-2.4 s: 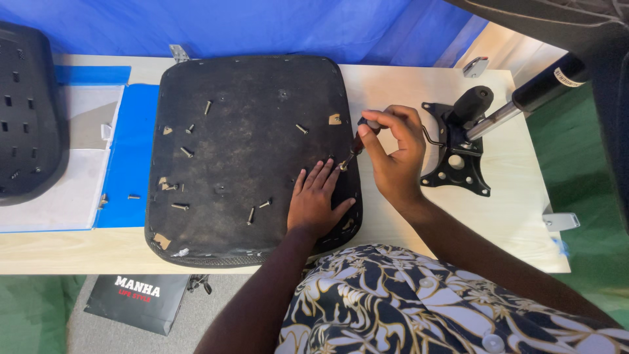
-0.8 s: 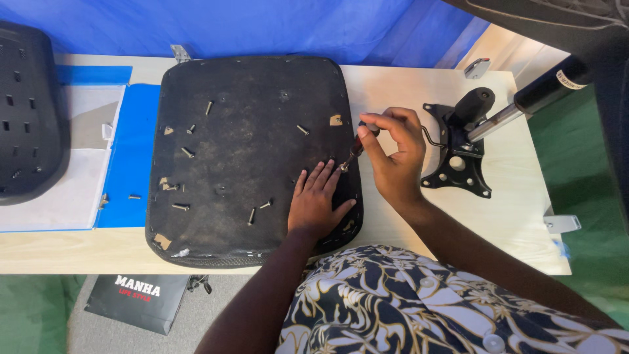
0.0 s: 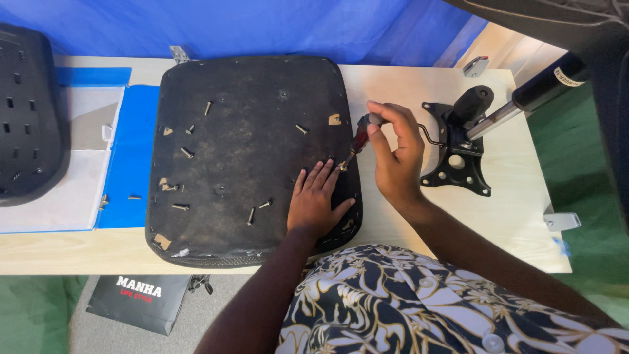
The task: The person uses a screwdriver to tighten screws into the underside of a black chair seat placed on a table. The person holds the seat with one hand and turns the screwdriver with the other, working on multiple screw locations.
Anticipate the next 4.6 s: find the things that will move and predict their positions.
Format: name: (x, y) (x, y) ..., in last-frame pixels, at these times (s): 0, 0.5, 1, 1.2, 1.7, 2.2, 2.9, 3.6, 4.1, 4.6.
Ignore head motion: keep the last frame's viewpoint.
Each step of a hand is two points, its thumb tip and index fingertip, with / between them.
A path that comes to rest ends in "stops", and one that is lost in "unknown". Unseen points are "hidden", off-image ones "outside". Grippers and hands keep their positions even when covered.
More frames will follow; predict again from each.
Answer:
screwdriver with red and black handle: (360, 140) (360, 139) (357, 143) (360, 138) (359, 140) (359, 140) (360, 139) (358, 141) (364, 146) (385, 129)
right hand: (370, 126)/(370, 109) (368, 127)/(368, 110) (361, 129)/(364, 115) (373, 125)/(367, 108) (369, 128)/(367, 110) (365, 127)/(369, 109) (369, 127)/(370, 109) (375, 128)/(361, 115) (364, 138)/(366, 118) (392, 117)/(397, 111)

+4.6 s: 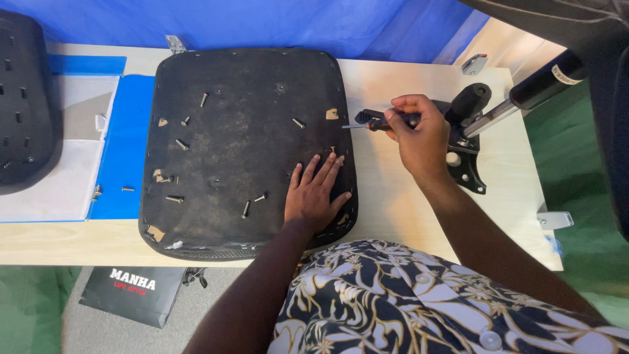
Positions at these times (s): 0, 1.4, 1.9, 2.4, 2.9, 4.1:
screwdriver with red and black handle: (381, 124) (367, 99) (359, 100) (360, 103) (362, 105) (357, 95)
left hand: (349, 195)/(338, 159) (355, 157)/(329, 121) (356, 150)/(333, 118) stops
right hand: (389, 111)/(394, 105) (372, 89)/(382, 81) (363, 84)/(372, 78) (361, 97)/(376, 100) (365, 105)/(372, 97) (358, 86)/(372, 73)

